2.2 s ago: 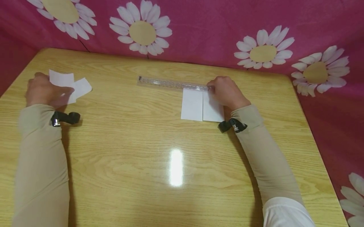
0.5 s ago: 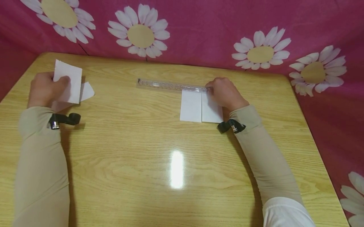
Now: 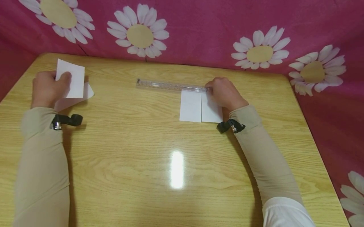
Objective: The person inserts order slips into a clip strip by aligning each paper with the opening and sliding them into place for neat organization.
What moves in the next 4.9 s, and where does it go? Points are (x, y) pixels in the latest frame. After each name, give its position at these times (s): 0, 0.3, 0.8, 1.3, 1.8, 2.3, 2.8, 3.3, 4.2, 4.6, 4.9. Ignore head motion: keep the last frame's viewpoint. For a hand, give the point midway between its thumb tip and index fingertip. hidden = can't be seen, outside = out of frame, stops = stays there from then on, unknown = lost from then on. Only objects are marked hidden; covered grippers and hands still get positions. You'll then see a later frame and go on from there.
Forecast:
white paper order slip: (71, 81) (74, 80) (83, 82) (92, 83) (100, 86) (105, 87) (111, 88) (116, 89) (122, 90) (123, 90) (125, 91)

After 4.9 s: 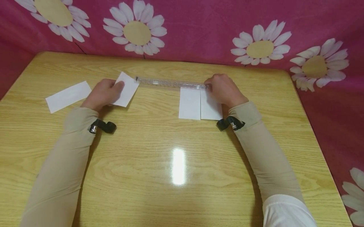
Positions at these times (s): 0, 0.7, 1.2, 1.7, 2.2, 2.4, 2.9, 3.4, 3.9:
white paper order slip: (123, 90) (129, 90) (131, 90) (132, 90) (134, 91) (134, 90) (136, 91) (138, 91) (141, 91)
left hand: (127, 87) (134, 91) (134, 91) (133, 88) (134, 91) (135, 90) (139, 93) (141, 93) (144, 93)

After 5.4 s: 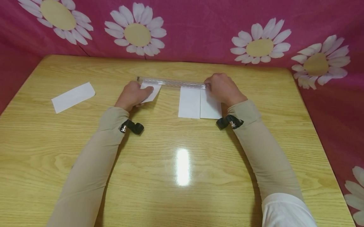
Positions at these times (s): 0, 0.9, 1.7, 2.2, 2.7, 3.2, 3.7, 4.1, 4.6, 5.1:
white paper order slip: (149, 91) (152, 91) (154, 92) (157, 92) (159, 92) (162, 93) (164, 93) (166, 93) stops
left hand: (152, 93) (155, 93) (157, 90) (160, 91) (161, 92) (164, 93) (167, 94) (169, 94) (170, 92) (170, 95)

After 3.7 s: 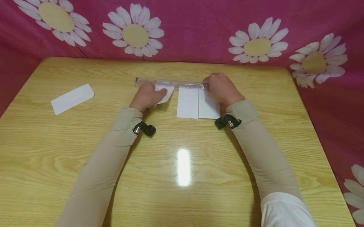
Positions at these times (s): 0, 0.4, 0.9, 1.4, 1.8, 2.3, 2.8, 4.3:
left hand: (165, 94) (167, 94) (168, 92) (169, 95) (170, 95) (166, 94) (165, 89) (169, 88)

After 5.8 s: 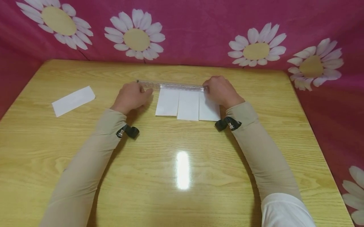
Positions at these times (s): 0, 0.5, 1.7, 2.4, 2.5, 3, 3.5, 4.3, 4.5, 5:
white paper order slip: (74, 101) (74, 101) (74, 101) (74, 101) (74, 101) (74, 101) (74, 101) (74, 101) (74, 101) (66, 99)
left hand: (151, 97) (138, 92) (125, 84) (111, 82) (110, 82) (101, 83) (91, 85) (83, 91) (81, 93) (78, 99)

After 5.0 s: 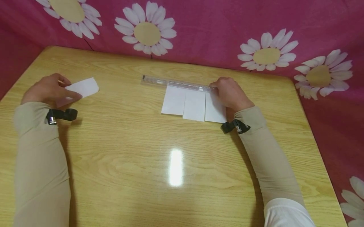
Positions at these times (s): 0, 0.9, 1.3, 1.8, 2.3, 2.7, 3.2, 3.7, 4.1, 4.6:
white paper order slip: (77, 91) (77, 92) (77, 92) (78, 89) (79, 90) (79, 90) (81, 86) (83, 86) (86, 83) (94, 83)
left hand: (82, 91) (80, 92) (81, 90) (82, 90) (85, 91) (85, 91) (81, 86) (81, 86) (84, 85) (90, 84)

